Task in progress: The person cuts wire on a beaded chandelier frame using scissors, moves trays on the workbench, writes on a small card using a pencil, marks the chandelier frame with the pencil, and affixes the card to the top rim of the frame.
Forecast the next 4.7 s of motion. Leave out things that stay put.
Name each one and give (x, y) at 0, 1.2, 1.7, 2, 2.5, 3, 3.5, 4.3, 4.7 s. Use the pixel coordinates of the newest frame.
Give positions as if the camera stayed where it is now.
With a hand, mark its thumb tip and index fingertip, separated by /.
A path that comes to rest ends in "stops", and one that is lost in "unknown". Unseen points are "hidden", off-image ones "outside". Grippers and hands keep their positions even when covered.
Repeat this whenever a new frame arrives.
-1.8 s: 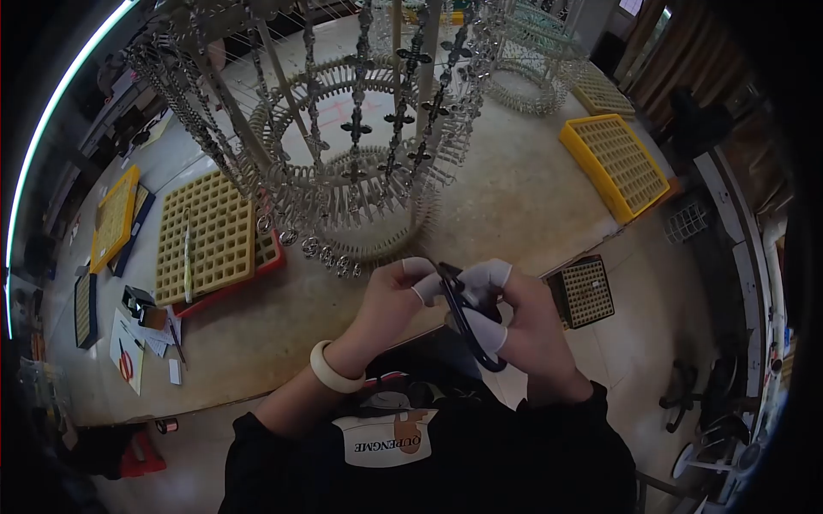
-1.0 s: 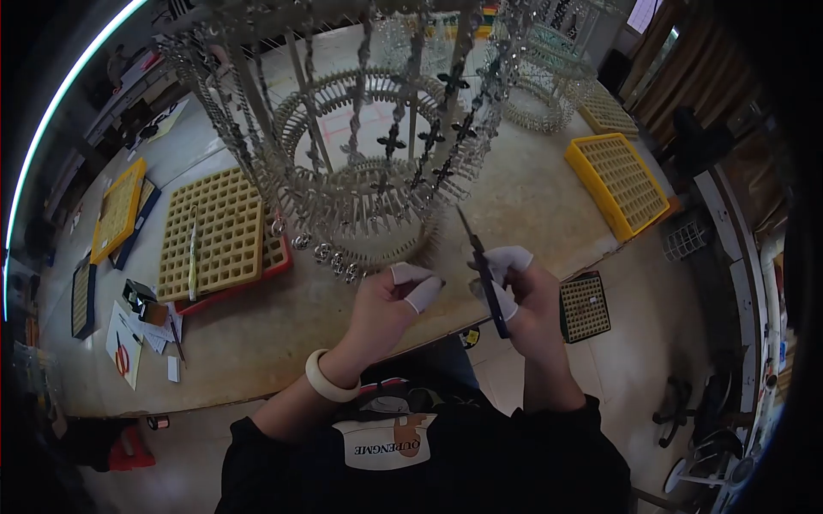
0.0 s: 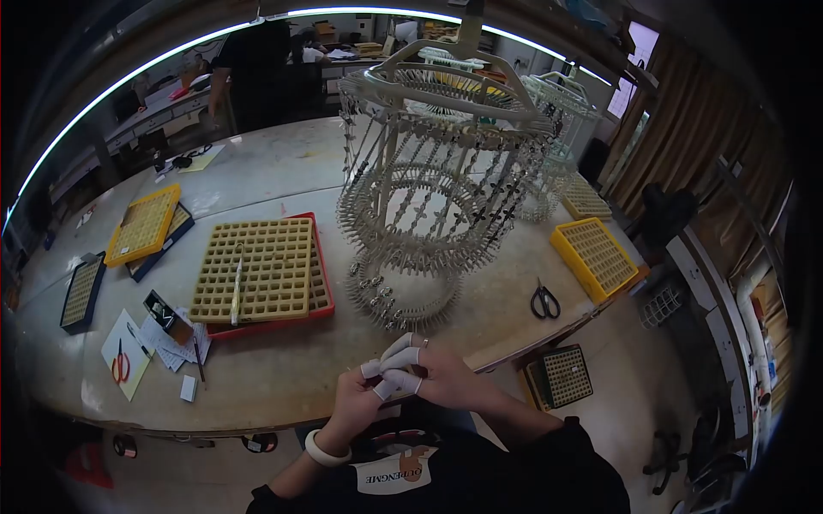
left hand: (396, 376)/(400, 371) (400, 347)/(407, 350) (487, 349)/(487, 318) (499, 358)/(498, 326) (499, 356)/(504, 330) (499, 354)/(502, 332) unknown
right hand: (393, 376)/(384, 369) (438, 374)/(437, 371) (523, 338)/(525, 338) (542, 353)/(543, 354) (535, 373)/(535, 373) (548, 355)/(548, 357) (538, 354)/(539, 356) (444, 310)/(456, 294) (333, 356)/(328, 339)

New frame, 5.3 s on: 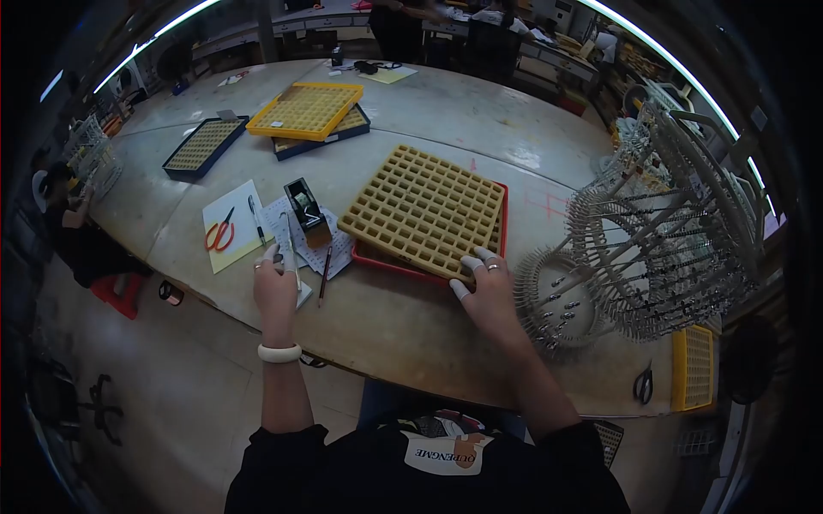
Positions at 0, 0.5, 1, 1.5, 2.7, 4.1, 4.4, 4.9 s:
beige foam grid tray: (424, 211) (422, 193) (370, 305) (564, 386) (716, 317) stops
left hand: (285, 260)/(274, 246) (352, 285)/(362, 262) (387, 415)/(391, 369) (502, 439)/(512, 418) (704, 333)/(703, 340) (499, 380)/(507, 374) (455, 332)/(461, 318) (419, 285)/(417, 265)
right hand: (458, 282)/(470, 260) (466, 267)/(481, 262) (463, 389)/(485, 331) (599, 436)/(611, 412) (710, 326)/(709, 333) (766, 329)/(776, 318) (771, 267)/(766, 238) (756, 277)/(755, 227)

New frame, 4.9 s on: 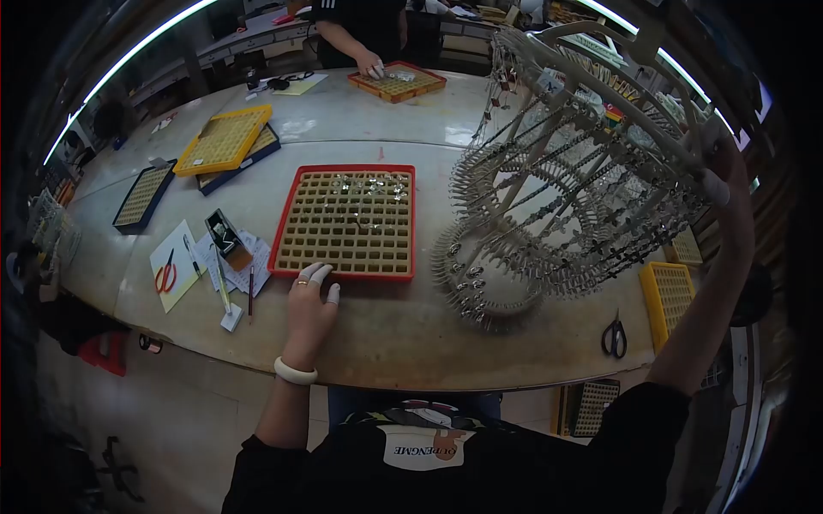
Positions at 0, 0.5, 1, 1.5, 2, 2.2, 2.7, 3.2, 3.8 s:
red grid tray: (347, 222) (349, 222) (344, 220) (347, 232) (365, 267) (365, 266) (365, 262) (361, 268) (361, 268)
beaded chandelier frame: (566, 186) (576, 195) (572, 191) (572, 184) (575, 179) (570, 171) (574, 150) (569, 145) (559, 155)
left hand: (333, 285)/(327, 266) (333, 285)/(330, 267) (328, 277)/(325, 268) (337, 288)/(335, 279) (350, 342)/(348, 334) (350, 340)/(348, 332) (356, 326)/(355, 314) (402, 241)/(409, 225) (580, 96)/(600, 73)
right hand: (704, 187)/(692, 130) (703, 181)/(706, 162) (706, 148)/(715, 149) (683, 131)/(695, 133) (649, 98)/(670, 114) (639, 85)/(664, 100) (612, 33)/(639, 45) (656, 54)/(657, 57) (686, 101)/(672, 91)

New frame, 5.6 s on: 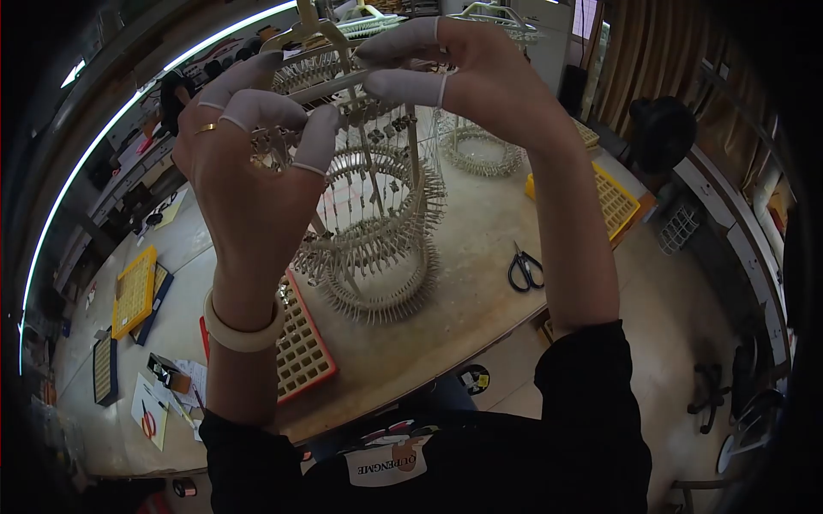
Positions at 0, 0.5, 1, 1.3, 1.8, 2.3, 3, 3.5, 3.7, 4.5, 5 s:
beaded chandelier frame: (354, 180) (366, 196) (377, 190) (382, 193) (387, 191) (384, 195) (383, 201) (372, 205) (371, 201) (353, 224) (368, 217)
left hand: (326, 124)/(300, 122) (338, 124)/(323, 117) (365, 122)/(407, 106) (357, 127)/(405, 105) (355, 133)/(405, 105) (359, 143)/(399, 111) (331, 162)/(373, 134) (302, 178)/(343, 152) (305, 178)/(344, 152) (292, 184)/(315, 172) (304, 176)/(332, 147)
right hand: (379, 75)/(374, 54) (417, 121)/(415, 94) (444, 125)/(443, 99) (460, 127)/(458, 103) (479, 123)/(476, 100) (474, 123)/(471, 100) (413, 117)/(411, 95) (364, 98)/(363, 80) (385, 91)/(380, 82) (400, 100)/(378, 95) (401, 97)/(380, 89)

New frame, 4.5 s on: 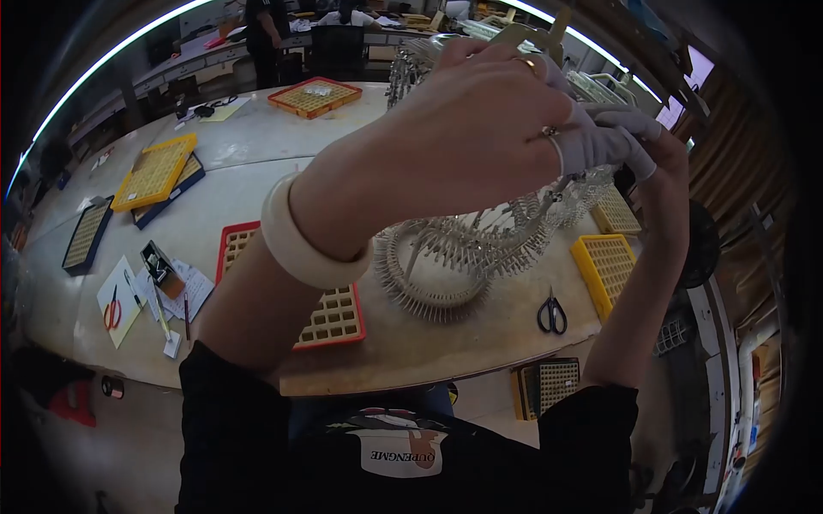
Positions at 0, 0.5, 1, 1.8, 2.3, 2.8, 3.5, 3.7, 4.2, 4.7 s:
beaded chandelier frame: (478, 199) (487, 202) (483, 202) (480, 221) stops
small white card: (172, 344) (172, 344) (172, 344) (172, 344) (170, 344) (247, 382) (286, 386) (324, 370) (318, 360) (333, 365)
red pencil: (188, 319) (188, 319) (188, 319) (188, 319) (188, 319) (188, 319) (188, 319) (189, 328) (337, 372) (372, 349)
left hand: (539, 138)/(537, 141) (563, 141)/(563, 133) (564, 163)/(575, 141) (222, 370)/(223, 362) (170, 352)/(154, 347) (244, 396)/(229, 371) (252, 373)/(253, 376) (191, 351)/(185, 350) (292, 390)/(281, 380) (339, 405)/(335, 374)
right hand: (612, 135)/(597, 121) (612, 133)/(598, 118) (600, 154)/(598, 123) (612, 190)/(615, 184) (307, 355)/(307, 345) (275, 375)/(270, 363) (296, 386)/(298, 381) (330, 373)/(335, 369) (305, 386)/(299, 379) (324, 345)/(339, 348)

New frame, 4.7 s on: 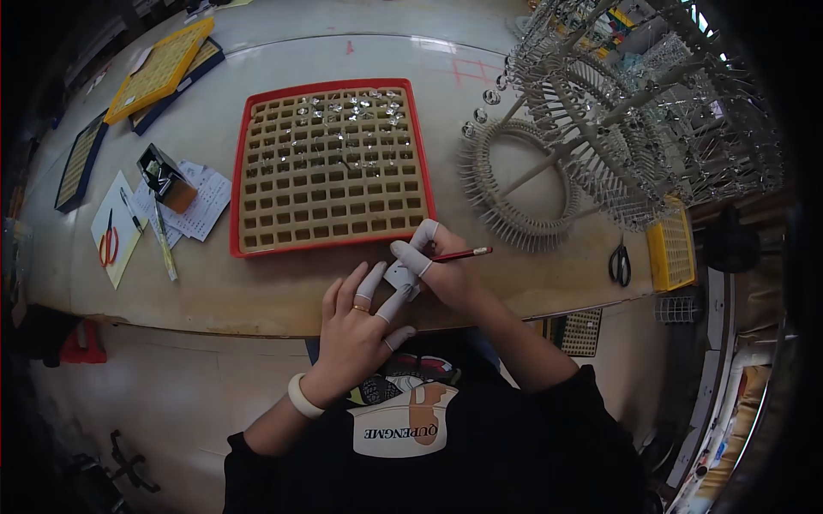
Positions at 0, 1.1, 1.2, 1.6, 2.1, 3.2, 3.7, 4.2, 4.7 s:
small white card: (401, 276) (397, 286) (396, 285) (395, 283) (395, 281) (397, 281) (403, 278) (418, 288) (418, 288)
red pencil: (453, 256) (445, 269) (444, 269) (442, 269) (444, 267) (445, 266) (470, 264) hidden hidden
left hand: (403, 330)/(402, 288) (406, 335)/(405, 297) (407, 334)/(405, 296) (407, 333)/(404, 296) (407, 335)/(404, 294) (406, 335)/(404, 294) (407, 339)/(405, 291) (410, 302)/(426, 262) (563, 264)/(609, 239)
right hand: (394, 249)/(412, 253) (392, 258)/(416, 268) (391, 258)/(416, 267) (392, 259)/(418, 266) (392, 257)/(419, 265) (394, 254)/(420, 263) (415, 249)/(423, 255) unknown

